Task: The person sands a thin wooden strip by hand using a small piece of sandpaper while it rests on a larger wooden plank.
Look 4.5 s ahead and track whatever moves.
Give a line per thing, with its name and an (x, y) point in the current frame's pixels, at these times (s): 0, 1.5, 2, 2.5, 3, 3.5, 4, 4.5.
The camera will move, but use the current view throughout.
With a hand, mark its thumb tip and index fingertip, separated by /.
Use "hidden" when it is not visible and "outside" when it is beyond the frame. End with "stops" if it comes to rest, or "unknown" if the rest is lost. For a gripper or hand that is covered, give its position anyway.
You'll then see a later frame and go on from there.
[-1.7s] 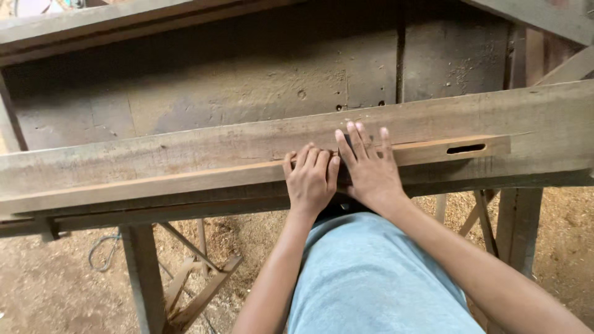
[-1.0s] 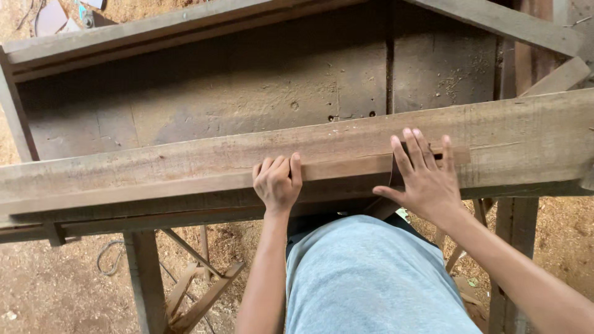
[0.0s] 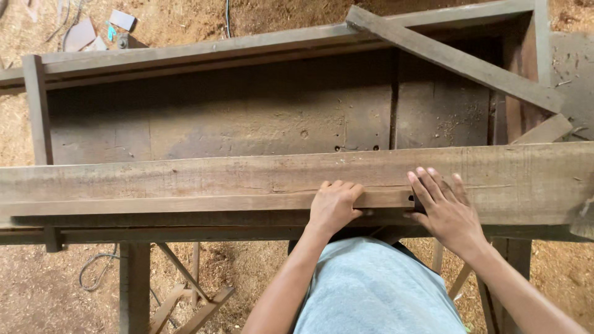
thin wooden strip with slots: (221, 202) (226, 209) (218, 210) (206, 209) (194, 211) (190, 212) (221, 209) (226, 208)
small dark piece of sandpaper: (420, 199) (399, 208) (402, 201) (300, 207) (288, 214) (289, 211) (382, 208) (476, 205)
left hand: (363, 214)/(360, 193) (366, 225)/(361, 193) (310, 217)/(303, 197) (263, 194)/(263, 194) (265, 201)/(264, 201) (271, 197)/(270, 191) (295, 186)/(291, 193) (296, 186)/(291, 193)
right hand: (411, 213)/(412, 170) (381, 237)/(389, 180) (390, 226)/(390, 174) (300, 223)/(290, 186) (280, 233)/(287, 189) (287, 223)/(280, 195) (376, 223)/(377, 192) (468, 222)/(462, 189)

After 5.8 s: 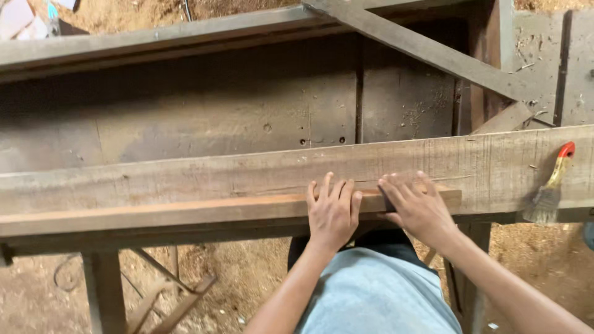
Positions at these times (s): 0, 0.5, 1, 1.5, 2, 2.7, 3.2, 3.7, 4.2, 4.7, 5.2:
thin wooden strip with slots: (190, 213) (201, 212) (197, 214) (193, 213) (190, 211) (202, 209) (181, 213) (176, 212) (133, 219) (31, 234) (20, 237)
small dark piece of sandpaper: (390, 199) (419, 196) (384, 197) (367, 199) (313, 199) (257, 204) (201, 210) (172, 212) (125, 215) hidden hidden
left hand: (358, 194)/(351, 182) (384, 182)/(376, 186) (375, 194)/(366, 181) (320, 210)/(315, 185) (278, 219)/(274, 195) (201, 206)/(202, 204) (160, 208)/(167, 205) (121, 209)/(129, 199) (82, 223)/(82, 201) outside outside
right hand: (381, 215)/(377, 178) (412, 212)/(404, 174) (390, 214)/(383, 176) (355, 211)/(345, 175) (310, 211)/(299, 174) (248, 220)/(240, 184) (199, 226)/(191, 189) (170, 226)/(168, 193) (119, 230)/(114, 192) (25, 235)/(12, 201) outside

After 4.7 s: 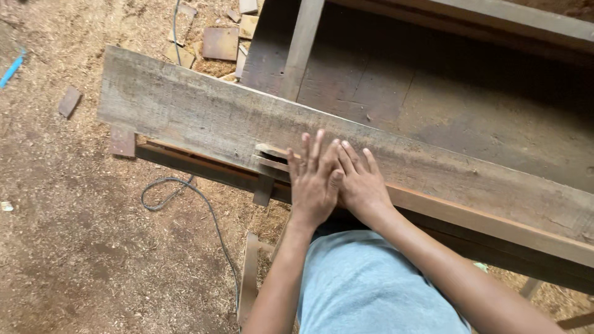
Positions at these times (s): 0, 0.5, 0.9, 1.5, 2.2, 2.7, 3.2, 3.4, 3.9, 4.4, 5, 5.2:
thin wooden strip with slots: (497, 228) (481, 227) (490, 229) (495, 227) (490, 226) (493, 227) (506, 231) (519, 235) (517, 233) (525, 236) (536, 239) (534, 243)
small dark piece of sandpaper: hidden hidden hidden (333, 185) (396, 203) (439, 216) (509, 235) (497, 231) (528, 241) (558, 252) outside outside
left hand: (341, 168)/(335, 137) (319, 172)/(311, 141) (336, 175)/(330, 148) (330, 158)/(327, 156) (348, 168)/(339, 165) (376, 185)/(373, 172) (465, 217)/(456, 204) (497, 228)/(486, 201) (497, 222)/(488, 213) (527, 238)/(514, 222) outside/(583, 235) outside/(584, 237)
right hand: (329, 188)/(328, 147) (304, 176)/(298, 138) (290, 170)/(287, 132) (346, 176)/(340, 154) (362, 203)/(370, 164) (425, 226)/(438, 188) (498, 245)/(505, 207) (489, 235)/(499, 203) (506, 252)/(538, 215) (525, 265)/(567, 217) (589, 283)/outside (576, 285)/outside

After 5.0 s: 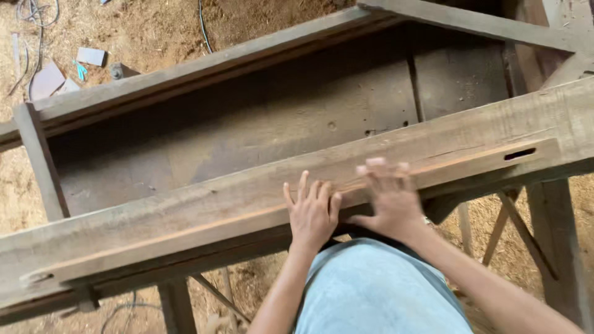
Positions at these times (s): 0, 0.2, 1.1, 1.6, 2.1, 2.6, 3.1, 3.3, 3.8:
thin wooden strip with slots: (288, 213) (292, 216) (299, 211) (313, 207) (319, 203) (406, 177) (456, 156) (448, 153) (489, 134)
small dark piece of sandpaper: (373, 192) (364, 204) (423, 181) (511, 154) (533, 159) outside outside outside (577, 123)
left hand: (337, 195)/(328, 185) (351, 187)/(341, 183) (392, 182)/(383, 180) (474, 187)/(464, 153) (492, 180)/(488, 151) (530, 165)/(542, 140) (556, 144)/(573, 116) (572, 151)/(573, 120) outside/(572, 108)
right hand: (352, 222)/(362, 167) (362, 224)/(355, 175) (410, 208)/(411, 155) (495, 179)/(501, 121) (507, 174)/(506, 128) outside/(556, 103) outside/(588, 88) outside/(577, 90) outside/(532, 116)

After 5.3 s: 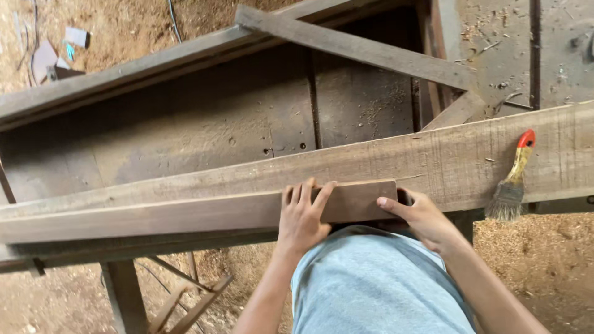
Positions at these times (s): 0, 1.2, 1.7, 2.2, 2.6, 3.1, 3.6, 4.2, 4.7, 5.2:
thin wooden strip with slots: (167, 216) (176, 206) (186, 215) (169, 227) (180, 228) (173, 231) (179, 228) (181, 225) (198, 226) (186, 226)
small dark piece of sandpaper: (404, 197) (384, 192) (422, 172) (405, 192) (421, 198) (409, 188) (413, 191) (410, 200) (345, 203) (345, 202)
left hand: (323, 224)/(331, 181) (293, 200)/(297, 176) (333, 198)/(327, 178) (335, 217)/(331, 198) (333, 217)/(333, 199) (333, 217)/(333, 198) (336, 217)/(333, 197) (336, 217)/(333, 196) (344, 215)/(330, 198) (323, 232)/(307, 187)
right hand: (380, 200)/(379, 193) (387, 200)/(368, 172) (416, 185)/(401, 151) (381, 226)/(393, 171) (406, 217)/(400, 170) (410, 217)/(399, 177) (403, 226)/(401, 175) (410, 216)/(406, 179) (356, 210)/(336, 175) (350, 222)/(335, 175)

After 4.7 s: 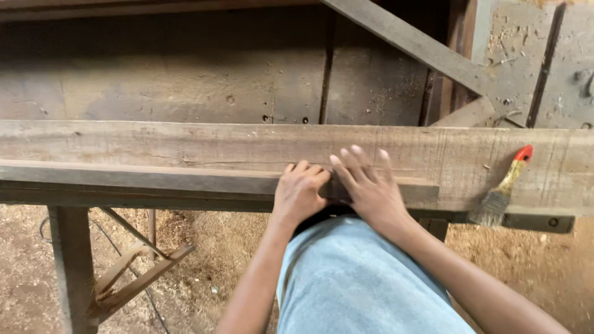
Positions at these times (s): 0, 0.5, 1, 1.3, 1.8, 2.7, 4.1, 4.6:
thin wooden strip with slots: (181, 180) (168, 177) (150, 178) (160, 178) (164, 181) (159, 177) (120, 176) (150, 173)
small dark piece of sandpaper: (341, 185) (341, 184) (325, 185) (306, 180) (358, 186) (349, 186) (246, 177) (237, 176)
left hand: (338, 197)/(326, 178) (314, 210)/(307, 161) (293, 219)/(291, 161) (285, 203)/(287, 169) (333, 186)/(325, 170) (341, 186)/(316, 159) (242, 170)/(193, 135) (231, 183)/(203, 146)
right hand: (350, 194)/(338, 154) (341, 206)/(337, 155) (317, 209)/(315, 152) (307, 203)/(296, 152) (345, 209)/(349, 163) (337, 205)/(333, 160) (244, 191)/(228, 143) (226, 192)/(217, 146)

